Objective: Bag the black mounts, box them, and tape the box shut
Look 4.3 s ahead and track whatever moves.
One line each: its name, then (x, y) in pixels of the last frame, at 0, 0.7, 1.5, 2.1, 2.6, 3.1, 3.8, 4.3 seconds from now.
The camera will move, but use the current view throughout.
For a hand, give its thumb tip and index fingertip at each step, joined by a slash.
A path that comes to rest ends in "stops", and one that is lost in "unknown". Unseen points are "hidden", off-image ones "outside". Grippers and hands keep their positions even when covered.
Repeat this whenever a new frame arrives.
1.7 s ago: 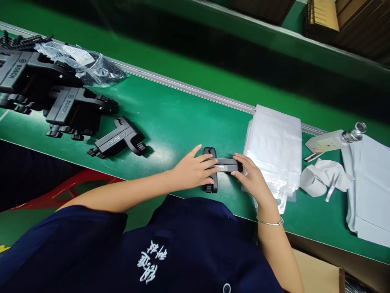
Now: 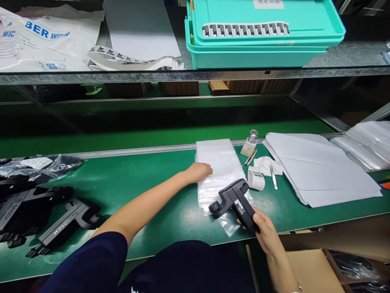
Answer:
black mount with white label: (236, 203) (221, 205) (170, 210) (183, 210) (179, 206) (189, 193) (186, 205) (177, 186)
clear plastic bag: (218, 173) (178, 175) (167, 177) (150, 179) (165, 177) (161, 183) (161, 182) (169, 182)
clear plastic bag: hidden (174, 192) (164, 186) stops
left hand: (209, 173)/(208, 178) (159, 165)/(162, 167) (162, 192)/(165, 194) (165, 191)/(167, 191) (164, 199)/(166, 201) (161, 199)/(168, 195) (167, 182)/(173, 177) (196, 215)/(201, 213)
right hand: (251, 211)/(242, 206) (235, 207)/(227, 205) (185, 200)/(185, 212) (194, 205)/(197, 218) (188, 199)/(190, 211) (196, 190)/(196, 198) (197, 198)/(199, 210) (185, 196)/(188, 189)

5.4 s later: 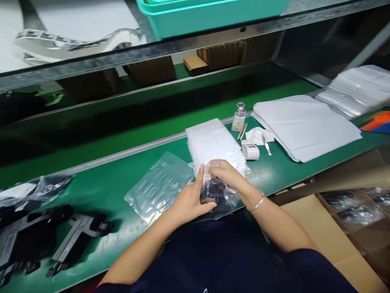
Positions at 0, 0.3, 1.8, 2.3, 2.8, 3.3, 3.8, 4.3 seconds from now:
black mount with white label: (211, 191) (221, 201) hidden hidden hidden hidden hidden hidden
clear plastic bag: (216, 189) (223, 200) hidden hidden hidden hidden hidden hidden
plastic-lined cardboard box: hidden hidden hidden hidden (109, 261) (120, 270) stops
left hand: (212, 204)/(206, 168) (219, 206)/(220, 188) (145, 278)/(146, 281) unknown
right hand: (202, 173)/(204, 172) (223, 188)/(217, 179) unknown

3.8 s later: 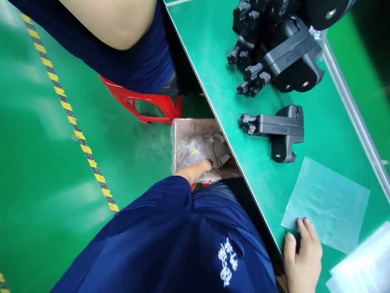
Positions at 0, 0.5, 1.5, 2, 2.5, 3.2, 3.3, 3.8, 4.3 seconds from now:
white label backing strip: hidden hidden (199, 149) hidden hidden (223, 193) (224, 190) hidden hidden
curled white paper scrap: hidden hidden hidden hidden hidden hidden hidden (200, 160) (176, 144)
right hand: (288, 235)/(297, 219) (288, 234)/(298, 218) (232, 200)/(229, 203) (258, 217)/(261, 203) (260, 222)/(263, 210) (228, 194)/(228, 204) (229, 192)/(227, 199) (257, 228)/(251, 219) (279, 220)/(275, 215)

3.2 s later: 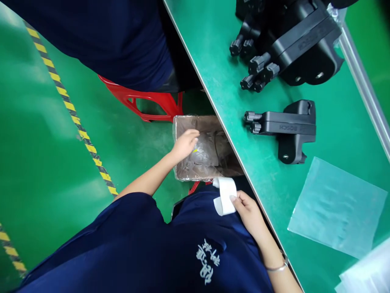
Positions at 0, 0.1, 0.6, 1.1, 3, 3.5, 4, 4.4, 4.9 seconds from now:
curled white paper scrap: hidden hidden (202, 158) (177, 142) stops
left hand: (201, 140)/(205, 137) (213, 152)/(217, 148) (206, 150)/(207, 142) (210, 146)/(209, 142) unknown
right hand: (231, 197)/(232, 206) (232, 194)/(230, 201) (262, 234)/(256, 224) (286, 225)/(281, 220) (275, 227)/(273, 219) unknown

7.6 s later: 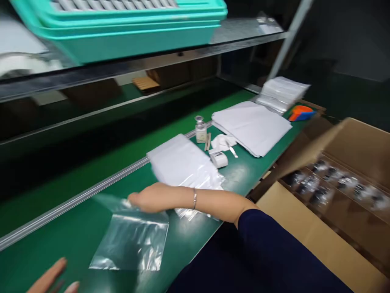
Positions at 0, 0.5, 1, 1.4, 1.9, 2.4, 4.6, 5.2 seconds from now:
clear plastic bag: (131, 234) (159, 217) (157, 209) (146, 194) (143, 193) (133, 199) stops
black Bosch mount: outside outside outside outside outside outside (76, 233) (66, 238)
black Bosch mount: hidden hidden hidden outside outside outside (46, 239) (41, 239)
right hand: (146, 205)/(139, 208) (175, 172)/(185, 175) (162, 167)/(170, 169) (168, 181)/(166, 173) (187, 170)/(185, 158) unknown

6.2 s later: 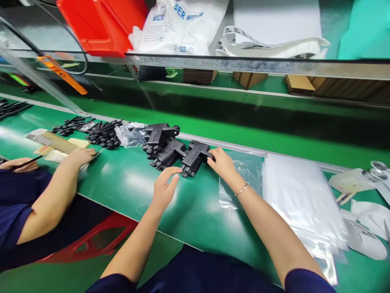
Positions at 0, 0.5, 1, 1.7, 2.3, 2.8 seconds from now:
black Bosch mount: (196, 155) (250, 245) (258, 231) (278, 238) (264, 222) (279, 230)
left hand: (177, 176)/(181, 175) (210, 213)/(222, 207) (258, 221)/(251, 214) (275, 245)/(266, 218) (253, 216)/(246, 201) (262, 230)/(256, 208)
right hand: (209, 158)/(207, 154) (251, 224)/(248, 221) (354, 265)/(312, 222) (296, 250)/(273, 238) (298, 236)/(284, 232) (292, 248)/(295, 228)

